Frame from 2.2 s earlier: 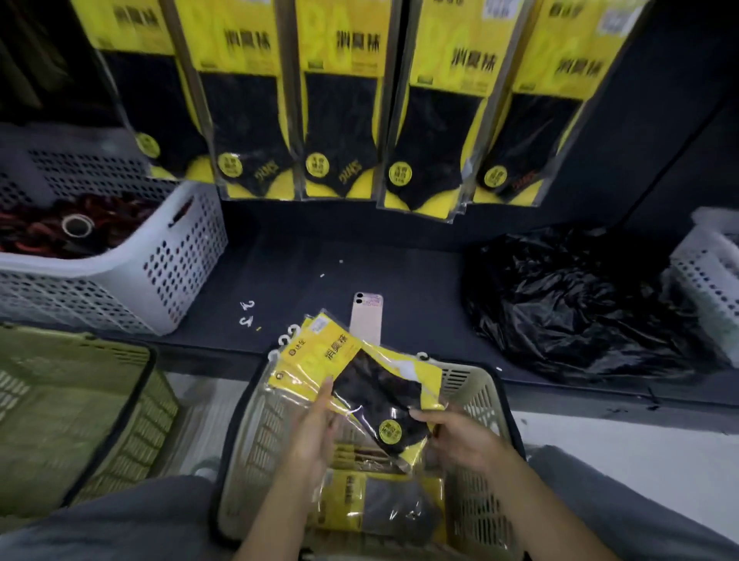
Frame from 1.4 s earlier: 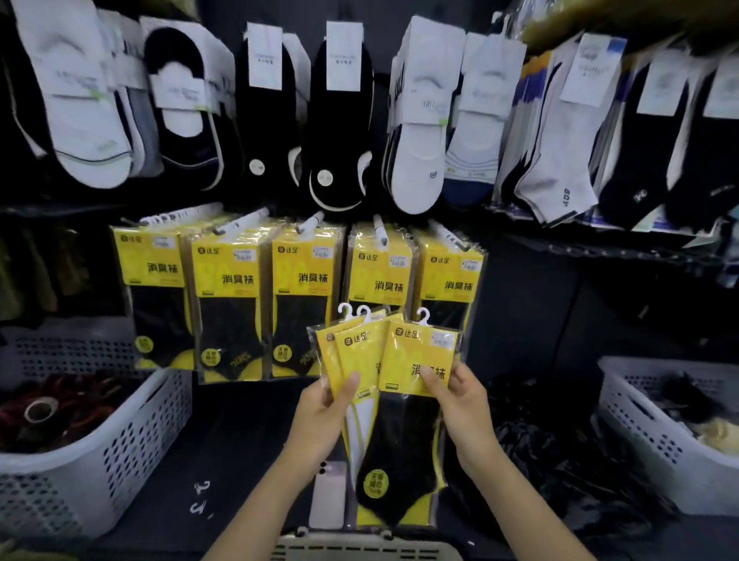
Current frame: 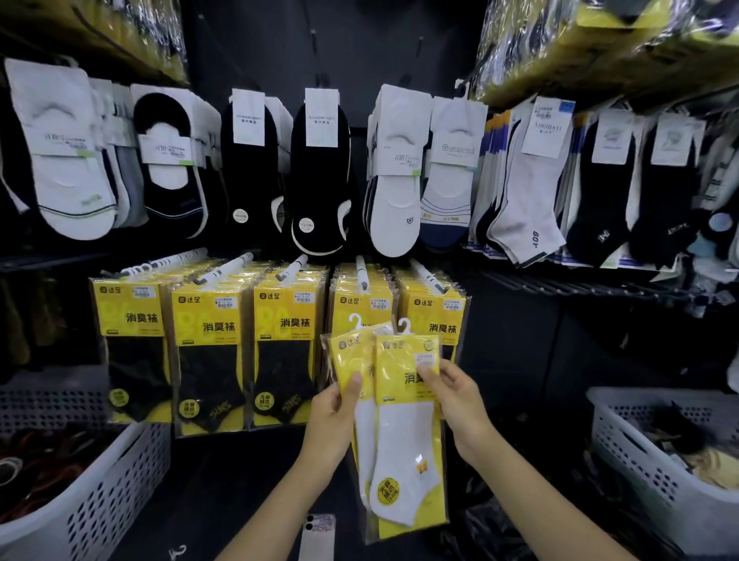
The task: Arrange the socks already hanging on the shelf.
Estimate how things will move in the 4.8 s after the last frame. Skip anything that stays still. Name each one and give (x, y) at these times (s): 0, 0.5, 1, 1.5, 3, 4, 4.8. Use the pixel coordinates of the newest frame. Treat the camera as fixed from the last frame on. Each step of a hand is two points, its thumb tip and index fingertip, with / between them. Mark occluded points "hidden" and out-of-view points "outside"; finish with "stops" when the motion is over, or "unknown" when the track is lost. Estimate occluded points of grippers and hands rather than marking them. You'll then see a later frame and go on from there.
white sock pack with gold emblem: (408, 430) (444, 371) (433, 337) (433, 337) hidden hidden hidden
plain white sock pack: (363, 422) (356, 414) (365, 415) (447, 397) (440, 332) stops
grey sock pack: hidden hidden hidden hidden outside (324, 526) (417, 440)
left hand: (361, 375)/(376, 382) (333, 364)/(350, 372) (350, 364)/(365, 372) (429, 350)/(420, 336) outside (292, 540)/(297, 524) (369, 381)/(375, 382)
right hand: (420, 365)/(414, 361) (464, 322)/(455, 326) (461, 354)/(462, 361) (477, 340)/(472, 337) outside (376, 539)/(370, 537) (437, 367)/(436, 358)

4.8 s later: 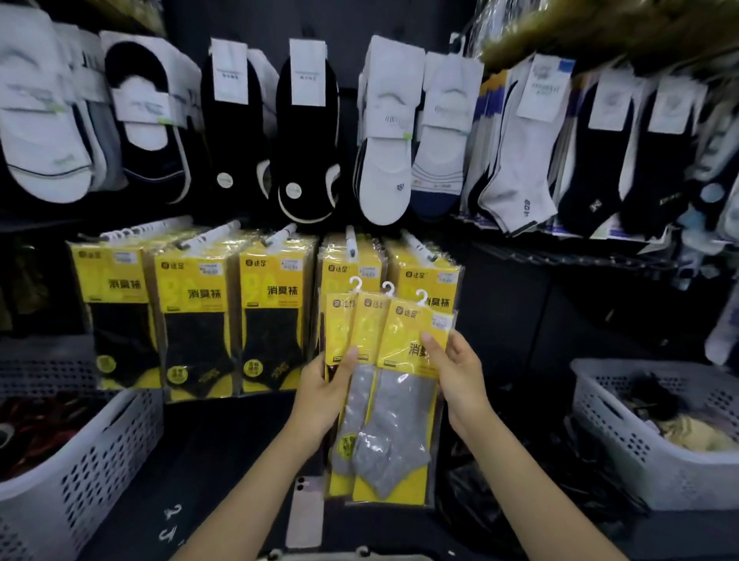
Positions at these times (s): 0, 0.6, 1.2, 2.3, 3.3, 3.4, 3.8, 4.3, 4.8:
grey sock pack: (402, 403) (422, 337) (414, 327) hidden hidden hidden hidden hidden hidden
grey sock pack with round sticker: (358, 396) (340, 355) (350, 360) (426, 335) (409, 282) (409, 282) hidden hidden hidden
black sock pack with red logo: (335, 347) (296, 315) (306, 310) (339, 348) (435, 361) (448, 362) (432, 340) (419, 329) (419, 329)
left hand: (355, 346)/(362, 347) (314, 316)/(322, 318) (327, 317)/(335, 318) (323, 301)/(331, 302) (425, 313)/(417, 299) (436, 312)/(422, 296) (417, 310)/(395, 290) (394, 368)/(377, 354) outside
right hand: (424, 333)/(423, 325) (439, 285)/(436, 282) (427, 297)/(425, 300) (439, 287)/(435, 281) (464, 303)/(462, 302) (478, 302)/(477, 301) (447, 283)/(447, 281) (436, 347)/(449, 344) outside

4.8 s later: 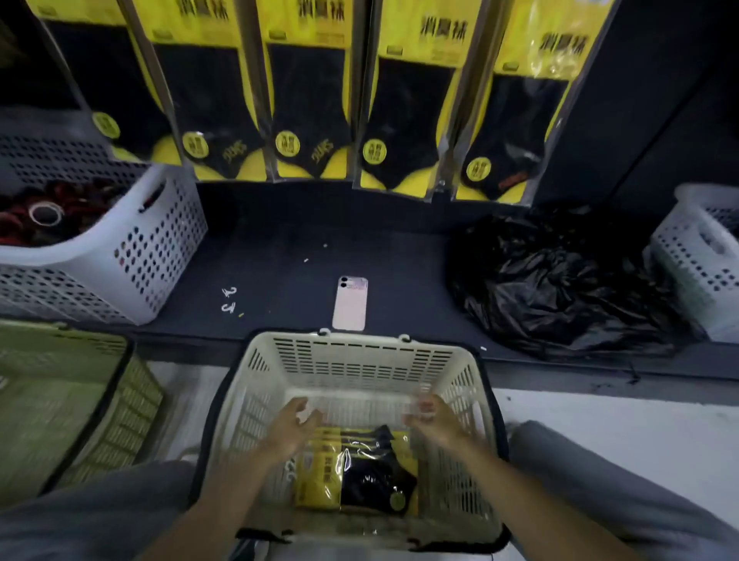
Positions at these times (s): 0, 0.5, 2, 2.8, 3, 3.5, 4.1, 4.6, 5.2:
black sock pack with red logo: (356, 480) (355, 472) (337, 226) (227, 54) (277, 36) (265, 6) hidden hidden hidden
black sock pack with red logo: hidden (351, 450) hidden (218, 158) (167, 121) (163, 115) (220, 97) (314, 107) (313, 68)
black sock pack with yellow logo: hidden (351, 440) hidden hidden hidden hidden hidden (195, 114) (162, 108)
left hand: (321, 409)/(308, 397) (330, 441)/(318, 443) (319, 215)/(331, 211) (165, 29)/(184, 64) outside/(136, 29) outside/(126, 39) outside outside/(147, 27) outside/(90, 5)
right hand: (402, 418)/(416, 403) (392, 477)/(410, 453) (425, 249)/(416, 243) (329, 26)/(328, 1) outside outside outside outside outside

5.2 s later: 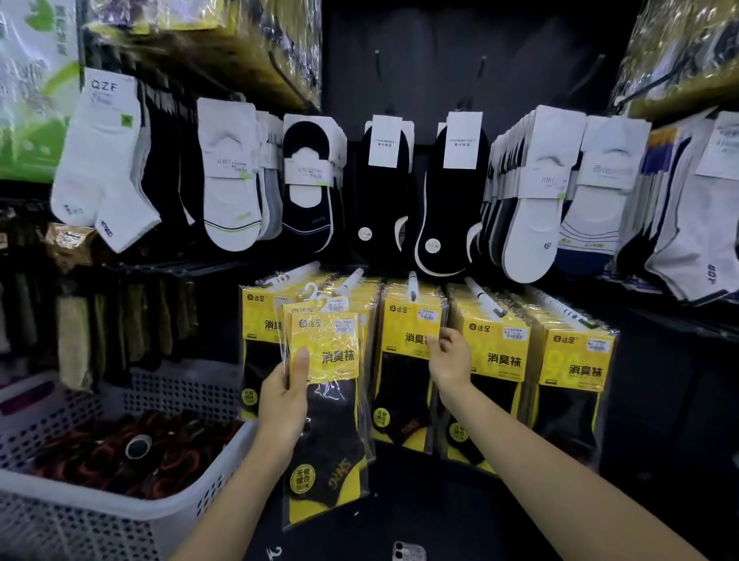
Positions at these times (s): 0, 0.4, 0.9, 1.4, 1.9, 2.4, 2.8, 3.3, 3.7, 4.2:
black sock pack with yellow logo: (326, 416) (363, 420) (407, 421) (416, 392) (410, 374) hidden hidden hidden hidden hidden
dark grey sock pack: hidden (322, 335) (360, 402) (322, 389) (338, 395) (418, 419) (418, 394) (409, 376) stops
bunch of plain black sock packs: (261, 349) (261, 349) (261, 349) (261, 349) (261, 349) (261, 349) (261, 349) (261, 349) (261, 349) (275, 356)
left hand: (306, 347)/(311, 367) (348, 351)/(355, 357) (358, 346)/(368, 355) (304, 338)/(308, 364) (321, 340)/(331, 343) (407, 358)/(411, 354) (394, 343)/(381, 327) (344, 351)/(341, 333) (245, 324)/(229, 304) (250, 304)/(263, 299)
right hand: (429, 334)/(435, 328) (426, 339)/(429, 327) (439, 350)/(439, 346) (438, 327)/(439, 324) (449, 334)/(451, 326) (441, 342)/(449, 350) (435, 325)/(434, 333) (434, 343)/(445, 327) (284, 340)/(306, 308) (274, 312)/(314, 299)

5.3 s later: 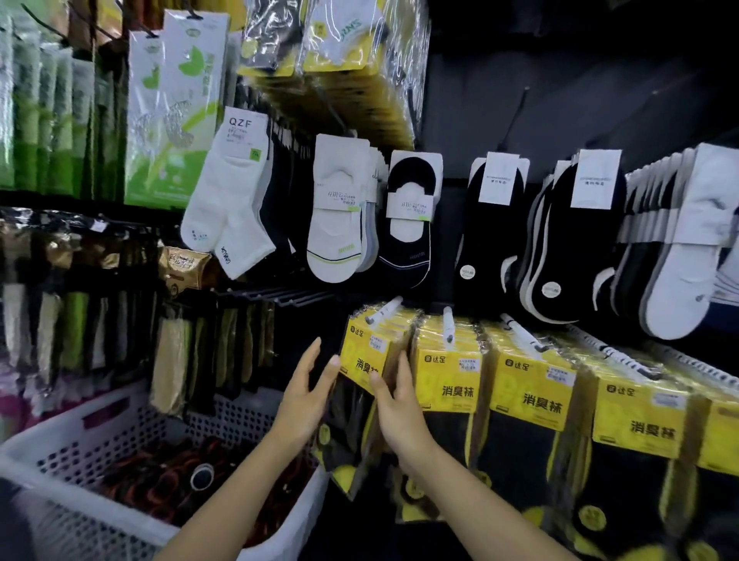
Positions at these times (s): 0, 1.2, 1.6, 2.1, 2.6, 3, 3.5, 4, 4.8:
dark grey sock pack: (522, 437) (522, 437) (522, 437) (529, 441) (529, 435) (520, 432) (569, 447) stops
bunch of plain black sock packs: (629, 465) (629, 465) (629, 465) (629, 465) (629, 465) (629, 465) (629, 465) (612, 463) (646, 472)
left hand: (337, 359)/(321, 333) (428, 404)/(400, 379) (427, 406)/(403, 379) (517, 401)/(489, 369) (525, 409)/(486, 371) (503, 459)/(476, 428) (580, 407)/(552, 372) (621, 399)/(584, 368) (657, 420)/(616, 375)
right hand: (371, 365)/(400, 341) (465, 408)/(472, 395) (468, 419)/(473, 401) (574, 421)/(575, 393) (555, 399)/(556, 387) (531, 466)/(542, 455) (632, 449)/(635, 419) (665, 412)/(668, 387) (725, 442)/(708, 410)

